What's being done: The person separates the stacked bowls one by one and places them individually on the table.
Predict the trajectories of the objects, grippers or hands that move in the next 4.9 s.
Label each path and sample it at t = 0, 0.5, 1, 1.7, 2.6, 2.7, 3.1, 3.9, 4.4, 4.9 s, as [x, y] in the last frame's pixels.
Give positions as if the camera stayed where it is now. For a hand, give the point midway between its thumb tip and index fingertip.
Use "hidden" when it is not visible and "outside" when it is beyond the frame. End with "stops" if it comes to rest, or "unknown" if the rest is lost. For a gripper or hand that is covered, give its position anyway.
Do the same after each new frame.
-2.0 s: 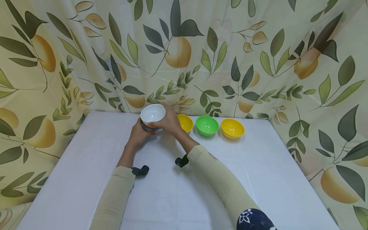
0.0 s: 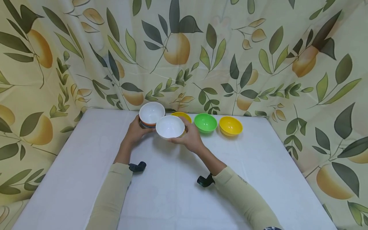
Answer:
white bowl: [170, 128] [169, 137] [170, 140] [169, 144] stops
right hand: [180, 127] [181, 135] [180, 139] [178, 143] [177, 142] [177, 142] [178, 142] [186, 140] [179, 119] [171, 108]

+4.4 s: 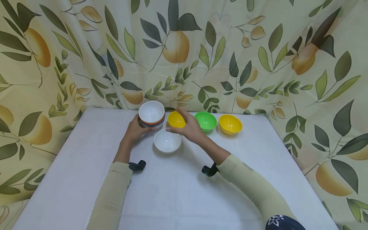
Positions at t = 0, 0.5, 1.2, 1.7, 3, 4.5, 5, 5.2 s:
white bowl: [151, 112] [151, 112] [151, 112] [151, 111] [155, 109] [189, 120] [195, 127] [197, 129]
right hand: [178, 117] [171, 107] [160, 113] [159, 112] [165, 108] [199, 122] [206, 128] [207, 130]

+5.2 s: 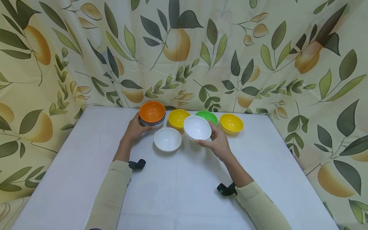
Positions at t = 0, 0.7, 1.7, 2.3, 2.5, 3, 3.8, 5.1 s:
white bowl: [197, 128] [199, 136] [199, 139] [199, 139] [200, 139] [200, 140] [200, 140] [206, 138]
right hand: [208, 129] [210, 137] [208, 140] [208, 140] [208, 140] [208, 140] [210, 140] [199, 108]

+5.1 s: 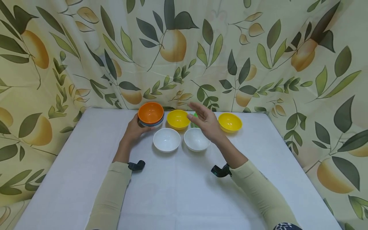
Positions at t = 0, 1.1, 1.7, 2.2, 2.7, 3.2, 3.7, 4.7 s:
orange bowl: [151, 113] [151, 113] [149, 113] [149, 113] [148, 110] [149, 110] [156, 116] [182, 123]
right hand: [196, 108] [161, 104] [159, 115] [158, 114] [156, 110] [159, 110] [166, 115] [191, 123]

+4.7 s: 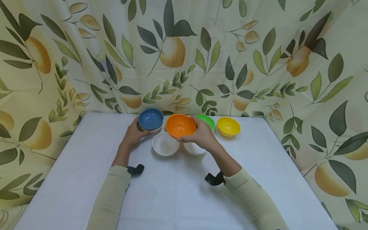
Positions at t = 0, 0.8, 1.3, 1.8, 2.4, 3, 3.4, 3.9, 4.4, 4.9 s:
orange bowl: [181, 127] [208, 135] [222, 137] [225, 140] [224, 144] stops
right hand: [190, 127] [218, 134] [230, 138] [235, 141] [233, 145] [233, 147] [233, 148] [234, 149] [237, 146] [237, 135]

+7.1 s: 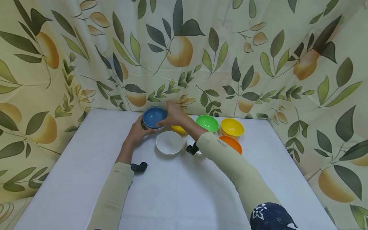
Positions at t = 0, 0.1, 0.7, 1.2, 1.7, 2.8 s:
blue bowl: [154, 118] [154, 118] [153, 117] [153, 117] [154, 116] [165, 116]

